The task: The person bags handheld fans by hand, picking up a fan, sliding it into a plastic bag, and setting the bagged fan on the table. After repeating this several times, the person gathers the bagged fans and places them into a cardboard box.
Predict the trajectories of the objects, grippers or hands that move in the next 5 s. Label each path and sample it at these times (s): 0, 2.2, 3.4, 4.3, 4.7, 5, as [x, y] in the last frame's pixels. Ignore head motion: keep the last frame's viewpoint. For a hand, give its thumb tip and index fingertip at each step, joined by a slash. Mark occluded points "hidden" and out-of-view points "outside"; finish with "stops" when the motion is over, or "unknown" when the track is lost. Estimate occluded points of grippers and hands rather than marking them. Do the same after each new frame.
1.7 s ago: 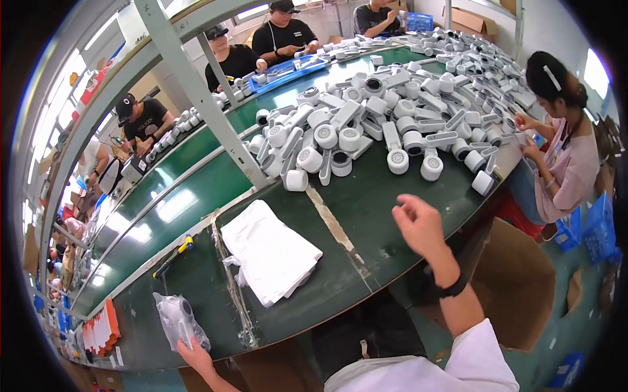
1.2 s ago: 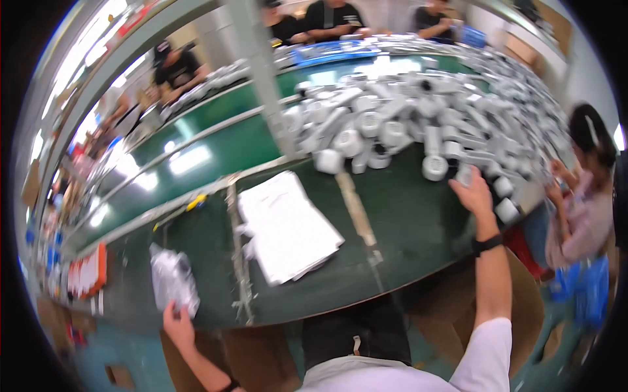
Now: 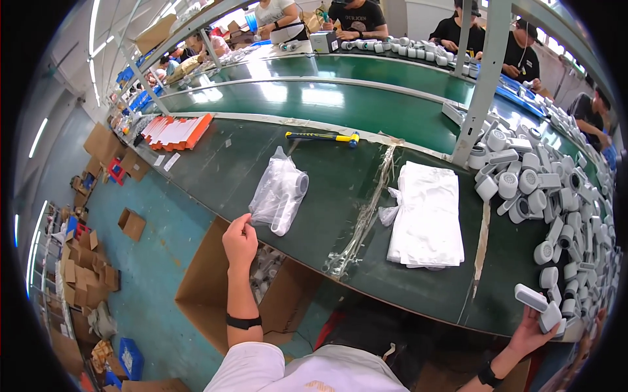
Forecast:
white handheld fan: [540, 306] [483, 289] [465, 293] [492, 250] [495, 295] [448, 310]
clear plastic bag: hidden hidden hidden [429, 250] [438, 267] [443, 267]
left hand: [250, 222]/[250, 213] [422, 250]/[421, 244] [433, 233]/[430, 228] [429, 240]/[431, 234] [440, 251]/[440, 247] [444, 250]/[444, 249]
right hand: [557, 318]/[551, 301] [454, 293]/[456, 288] [444, 301]/[450, 289] [461, 260]/[478, 252] [459, 306]/[474, 292] [432, 327]/[463, 286]

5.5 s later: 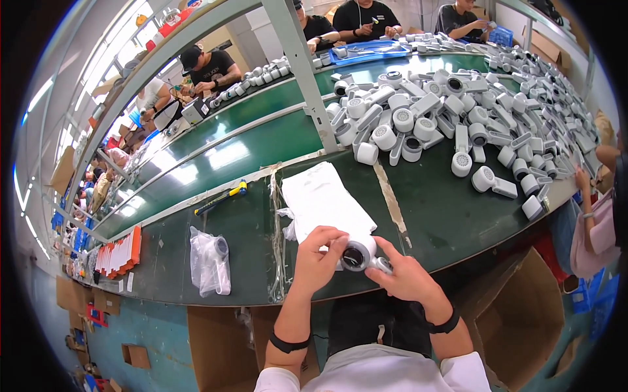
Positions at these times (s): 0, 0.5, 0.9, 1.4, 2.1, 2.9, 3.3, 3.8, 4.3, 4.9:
white handheld fan: [363, 257] [356, 269] [362, 249] [359, 242] [369, 221] [303, 232] [304, 230] [303, 227] [300, 228] [286, 235]
clear plastic bag: [345, 238] [348, 245] [352, 236] [352, 228] [369, 221] [310, 229] [310, 230] [306, 228] [296, 222] [285, 233]
left hand: [344, 237]/[346, 233] [342, 241]/[346, 238] [346, 240]/[348, 232] [334, 236]/[335, 229] [358, 277]/[362, 272] [289, 244]/[318, 239] [300, 244]/[309, 233] [295, 240]/[313, 228] [294, 240]/[310, 224] [284, 245]/[299, 231]
right hand: [373, 273]/[380, 235] [368, 280]/[367, 237] [361, 261]/[372, 230] [359, 252]/[374, 227] [364, 229]/[381, 206] [357, 246]/[354, 236] [350, 259]/[351, 243] [338, 260]/[335, 252] [332, 266]/[344, 229] [322, 247]/[318, 242]

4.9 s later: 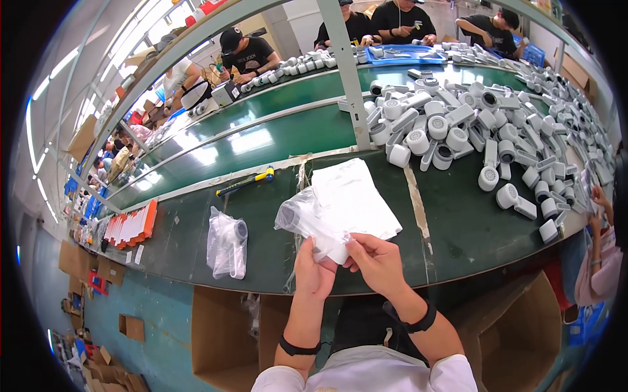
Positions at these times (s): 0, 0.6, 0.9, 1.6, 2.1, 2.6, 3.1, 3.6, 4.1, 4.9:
white handheld fan: [311, 226] [284, 229] [284, 230] [280, 228] [281, 228] [284, 230] [269, 237] [242, 239] stops
clear plastic bag: [311, 224] [285, 226] [286, 228] [279, 225] [280, 225] [283, 230] [269, 237] [242, 236] stops
left hand: [308, 237]/[324, 225] [284, 236]/[295, 229] [284, 237]/[293, 228] [293, 236]/[291, 224] [296, 236]/[293, 223] [286, 237]/[296, 228] [275, 243]/[278, 234] [255, 251]/[241, 247] [216, 245]/[207, 236] [248, 269]/[229, 249]
right hand: [348, 243]/[343, 237] [340, 251]/[344, 238] [336, 248]/[337, 239] [326, 258]/[334, 245] [321, 260]/[325, 259] [335, 262]/[341, 256] [329, 263]/[331, 255] [353, 281]/[354, 277] [356, 282]/[357, 279] [359, 284]/[361, 281]

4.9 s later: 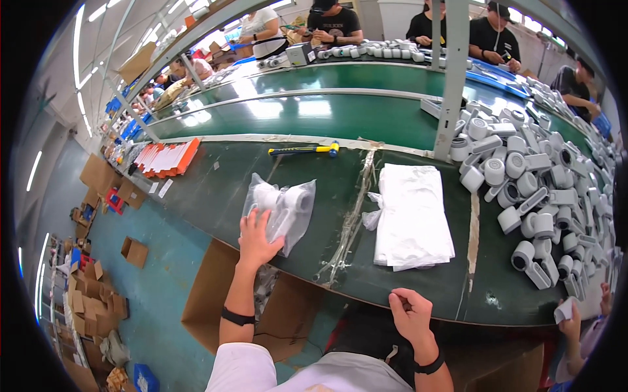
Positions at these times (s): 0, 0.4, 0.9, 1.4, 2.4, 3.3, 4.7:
white handheld fan in plastic bag: [262, 206] [252, 197] [253, 207] stops
white handheld fan: [529, 263] [529, 263] [527, 266] [522, 266] [470, 234] [474, 256] [438, 245]
clear plastic bag: hidden hidden hidden hidden [416, 249] [421, 253] [442, 252]
left hand: [281, 239]/[268, 212] [269, 226]/[254, 202] [404, 254]/[408, 240] [412, 252]/[411, 244] [411, 243]/[412, 238] [416, 230]/[417, 232] [434, 289]/[440, 287]
right hand: [393, 296]/[396, 293] [494, 313]/[496, 309] [532, 288]/[544, 274] [510, 297]/[519, 286] [438, 254]/[447, 250] [447, 280]/[455, 274] [435, 270]/[463, 246]

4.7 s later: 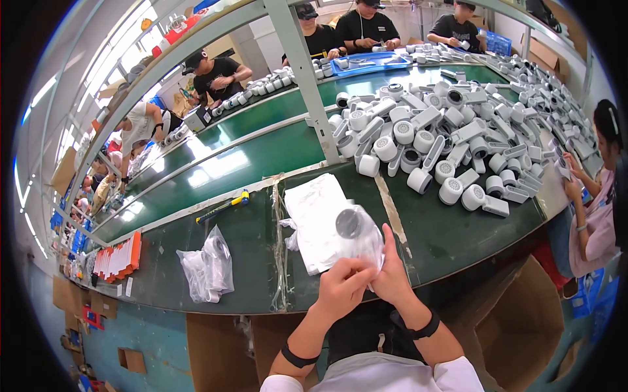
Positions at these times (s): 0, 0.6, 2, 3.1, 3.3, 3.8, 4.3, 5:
white handheld fan: [357, 236] [322, 239] [227, 252] stops
clear plastic bag: [359, 240] [322, 244] [227, 252] stops
left hand: [368, 274]/[371, 269] [331, 260]/[338, 246] [219, 288]/[212, 284] [225, 285]/[220, 279] [226, 284]/[216, 275] [229, 287]/[216, 280] [230, 285]/[226, 288] [229, 293]/[224, 291]
right hand: [363, 258]/[381, 226] [345, 258]/[350, 241] [351, 291]/[354, 287] stops

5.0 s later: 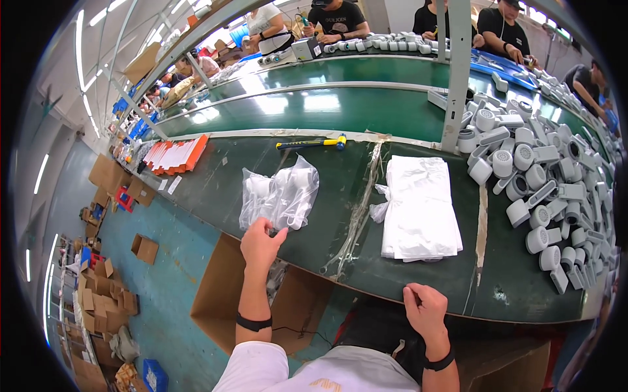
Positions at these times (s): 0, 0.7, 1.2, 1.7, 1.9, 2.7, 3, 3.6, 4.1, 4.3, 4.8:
white handheld fan: [552, 266] [552, 266] [552, 266] [547, 264] [545, 270] [457, 275] [452, 283] [449, 290] [418, 280] [420, 264] [439, 243]
clear plastic bag: hidden hidden hidden hidden hidden hidden hidden hidden [422, 247] [419, 249] [446, 238]
left hand: [282, 233]/[276, 229] [290, 223]/[293, 218] [384, 265]/[390, 248] [417, 249]/[416, 240] [414, 246]/[414, 240] [420, 232]/[420, 224] [427, 230]/[427, 226] [424, 228]/[421, 227] [426, 235]/[428, 236] [418, 235]/[420, 236] [434, 280]/[436, 273]
right hand: [408, 288]/[410, 288] [405, 289]/[408, 289] [526, 289]/[534, 282] [546, 287]/[558, 271] [538, 296]/[550, 282] [442, 293]/[450, 277] [440, 303]/[449, 282] [436, 311]/[444, 289] [422, 306]/[451, 258] [425, 291]/[435, 251] [434, 268]/[463, 243]

